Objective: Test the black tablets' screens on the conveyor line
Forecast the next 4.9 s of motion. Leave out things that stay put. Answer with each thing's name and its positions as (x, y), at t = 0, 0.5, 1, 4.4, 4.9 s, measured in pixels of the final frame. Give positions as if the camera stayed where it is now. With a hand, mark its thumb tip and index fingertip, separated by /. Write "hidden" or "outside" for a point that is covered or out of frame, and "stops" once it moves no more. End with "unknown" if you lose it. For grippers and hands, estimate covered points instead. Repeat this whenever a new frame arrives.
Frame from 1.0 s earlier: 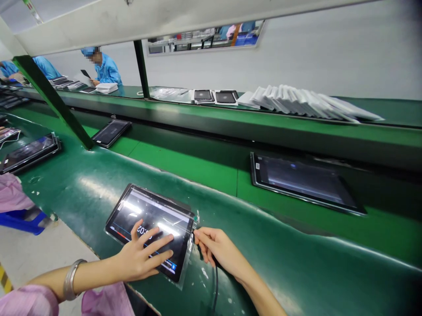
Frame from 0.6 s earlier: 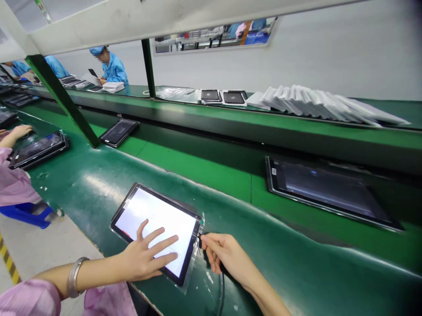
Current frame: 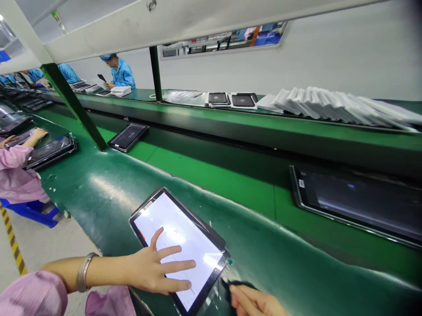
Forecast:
black tablet in clear film: (179, 248) (191, 211) (202, 214) (323, 208) (323, 208)
black tablet in clear film: (129, 137) (129, 137) (129, 137) hidden (154, 173)
black plug-in cable: (245, 295) (258, 295) (245, 282) hidden (245, 274)
left hand: (173, 291)/(184, 285) (195, 241)/(206, 230) (188, 193)/(192, 180) unknown

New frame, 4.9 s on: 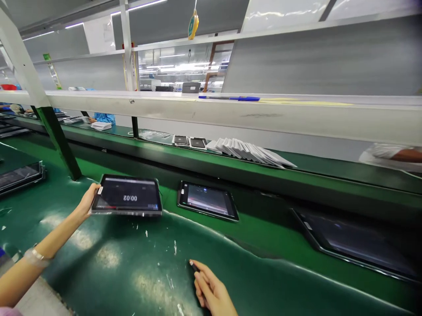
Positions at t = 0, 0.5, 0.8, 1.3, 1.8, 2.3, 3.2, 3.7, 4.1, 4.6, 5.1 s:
black tablet in clear film: (128, 196) (132, 231) (136, 257) (140, 254) (141, 256) (137, 257) (138, 258) (144, 256) (147, 218) (149, 214) (151, 215)
black plug-in cable: (197, 277) (192, 297) (193, 298) (190, 289) (191, 304) (192, 301) (193, 298) (195, 281) (196, 270) (198, 257) (199, 259)
right hand: (194, 271)/(189, 271) (181, 262)/(179, 269) (180, 260)/(177, 266) (177, 251)/(176, 265) (179, 248)/(177, 266) (178, 251)/(175, 266) (180, 259)/(177, 271) unknown

